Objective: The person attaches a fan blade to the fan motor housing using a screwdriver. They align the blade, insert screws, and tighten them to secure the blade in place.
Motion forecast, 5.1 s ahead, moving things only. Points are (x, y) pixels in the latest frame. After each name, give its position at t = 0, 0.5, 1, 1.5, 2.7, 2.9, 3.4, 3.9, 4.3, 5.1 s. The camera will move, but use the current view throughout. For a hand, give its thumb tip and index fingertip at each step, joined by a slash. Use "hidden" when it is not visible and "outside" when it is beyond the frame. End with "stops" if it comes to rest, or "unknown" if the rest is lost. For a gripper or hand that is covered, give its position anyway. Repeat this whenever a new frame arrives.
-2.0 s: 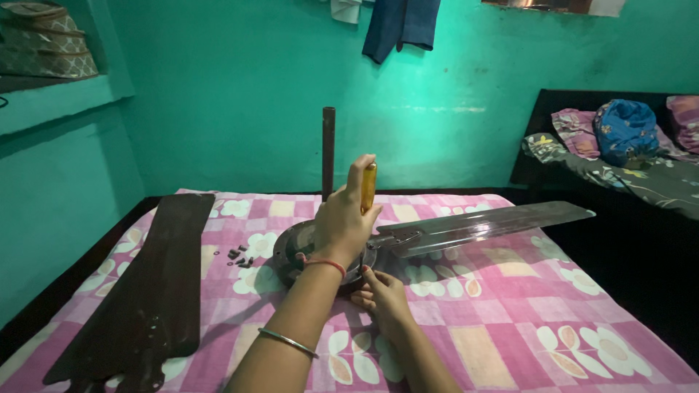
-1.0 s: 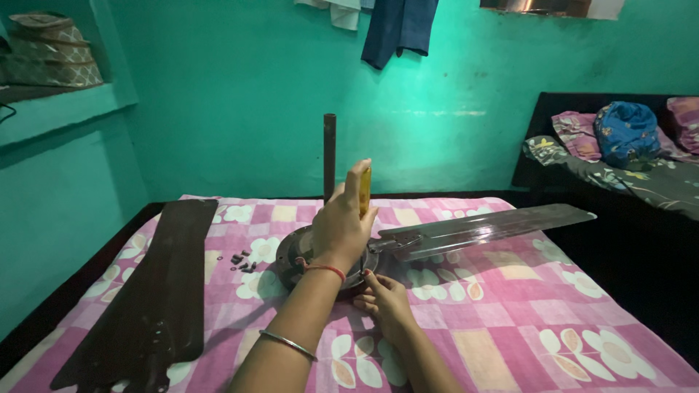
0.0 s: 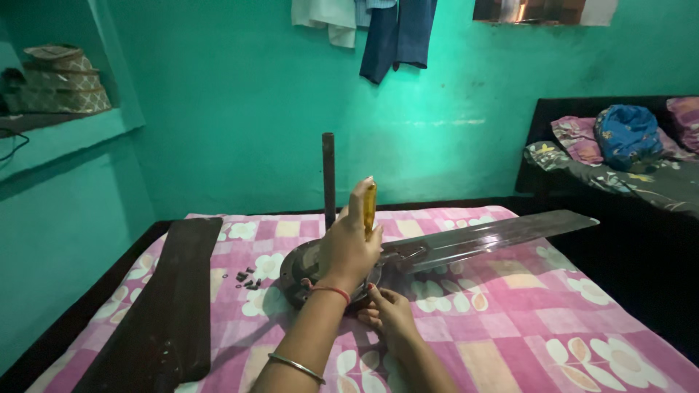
yellow-handled screwdriver: (369, 222) (369, 221) (362, 222) (371, 225) (359, 220) (363, 222) (371, 221) (366, 222) (365, 222) (261, 221)
left hand: (378, 224)/(367, 179) (376, 226)/(372, 178) (372, 224)/(360, 177) (381, 226)/(370, 181) (365, 222)/(351, 174) (372, 222)/(360, 179) (378, 221)/(372, 177) (379, 223)/(365, 180) (376, 223)/(363, 177) (264, 206)/(214, 184)
right hand: (371, 285)/(366, 296) (370, 286)/(365, 296) (371, 285)/(365, 296) (372, 286)/(362, 297) (372, 286)/(365, 294) (372, 285)/(365, 292) (372, 284)/(365, 293) (373, 284)/(366, 294) (374, 284)/(384, 271) (334, 269)/(334, 262)

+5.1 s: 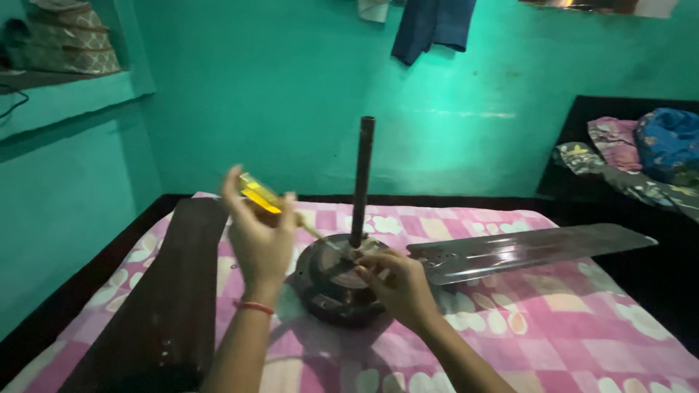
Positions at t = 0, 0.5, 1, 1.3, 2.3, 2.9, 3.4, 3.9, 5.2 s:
yellow-handled screwdriver: (286, 214) (217, 286) (220, 283) (234, 256) (335, 234) (385, 215) (388, 217) (406, 217) (402, 210)
glossy brown fan blade: (526, 250) (526, 250) (526, 250) (526, 250) (517, 254) (550, 318) (552, 326) stops
small metal screw: (353, 263) (263, 272) (266, 267) hidden hidden hidden hidden hidden hidden
left hand: (291, 197)/(238, 168) (214, 266)/(180, 258) (218, 265)/(177, 255) (235, 243)/(195, 212) (342, 234)/(307, 196) (395, 215)/(377, 173) (397, 217)/(380, 173) (415, 220)/(410, 171) (415, 218)/(408, 164)
right hand: (361, 272)/(361, 263) (267, 275)/(264, 271) (269, 272)/(266, 265) (356, 287)/(350, 279) (389, 308)/(382, 290) (383, 325)/(371, 303) (383, 316)/(412, 302) (387, 316)/(406, 265) (402, 294)/(394, 274)

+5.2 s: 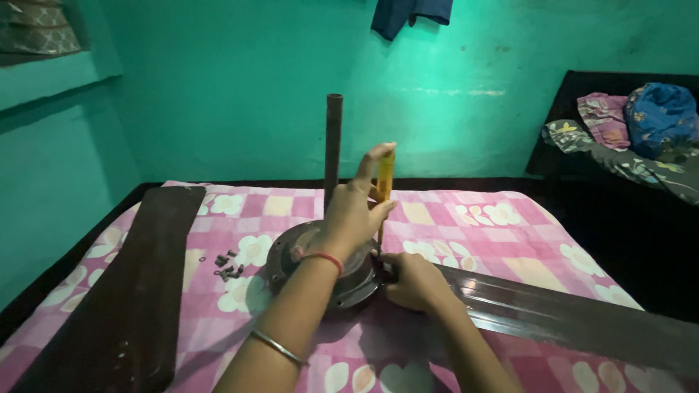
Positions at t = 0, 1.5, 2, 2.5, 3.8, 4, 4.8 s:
yellow-handled screwdriver: (383, 196) (397, 201) (403, 194) (399, 201) (397, 197) (395, 197) (390, 196)
glossy brown fan blade: (541, 310) (550, 320) (551, 319) (551, 318) (562, 320) stops
left hand: (397, 204)/(388, 145) (408, 203)/(407, 152) (402, 203)/(407, 150) (404, 200)/(404, 153) (401, 199)/(402, 152) (406, 199)/(405, 150) (403, 200)/(399, 150)
right hand: (387, 284)/(379, 263) (383, 279)/(383, 274) (382, 280)/(383, 270) (381, 279)/(382, 273) (380, 279)/(380, 276) (379, 278)/(380, 274) (398, 318)/(396, 260)

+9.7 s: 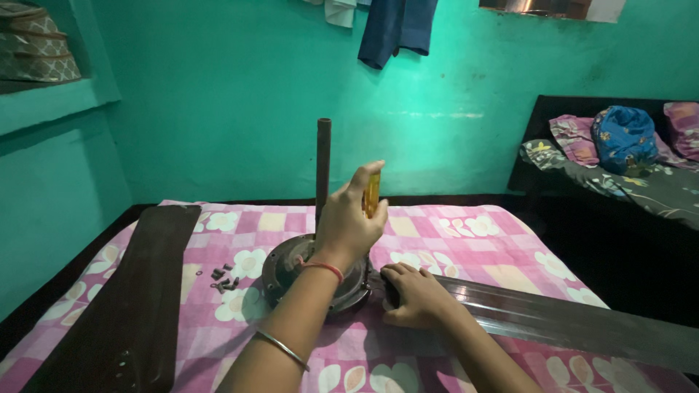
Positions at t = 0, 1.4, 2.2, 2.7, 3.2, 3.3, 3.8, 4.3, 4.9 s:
left hand: (383, 202)/(381, 163) (392, 206)/(384, 167) (381, 203)/(379, 164) (385, 202)/(381, 165) (390, 205)/(382, 160) (388, 203)/(382, 158) (391, 206)/(378, 166) (396, 209)/(383, 166) (388, 206)/(380, 165)

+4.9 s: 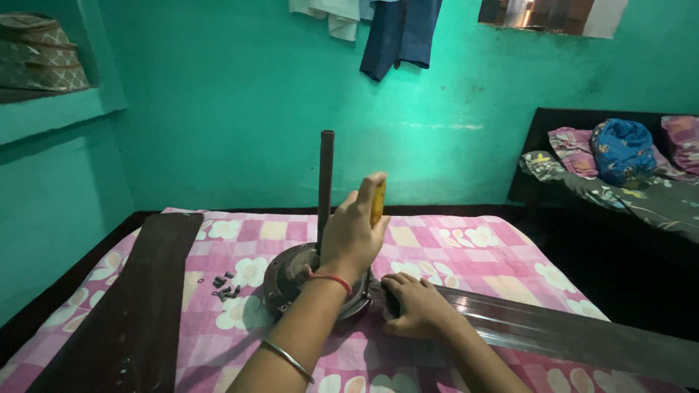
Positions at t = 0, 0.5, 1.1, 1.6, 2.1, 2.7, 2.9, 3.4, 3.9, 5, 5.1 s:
left hand: (388, 216)/(381, 175) (385, 211)/(380, 171) (394, 213)/(390, 170) (387, 213)/(388, 167) (391, 216)/(388, 174) (386, 215)/(390, 171) (391, 215)/(385, 172) (390, 214)/(381, 172) (383, 216)/(382, 171) (383, 225)/(384, 190) (383, 229)/(384, 196)
right hand: (388, 331)/(385, 278) (389, 330)/(385, 278) (388, 329)/(384, 277) (386, 326)/(384, 277) (387, 328)/(385, 276) (387, 329)/(384, 277) (387, 329)/(384, 276) (387, 330)/(384, 277) (379, 329)/(384, 276) (373, 319)/(385, 275) (372, 318)/(385, 273)

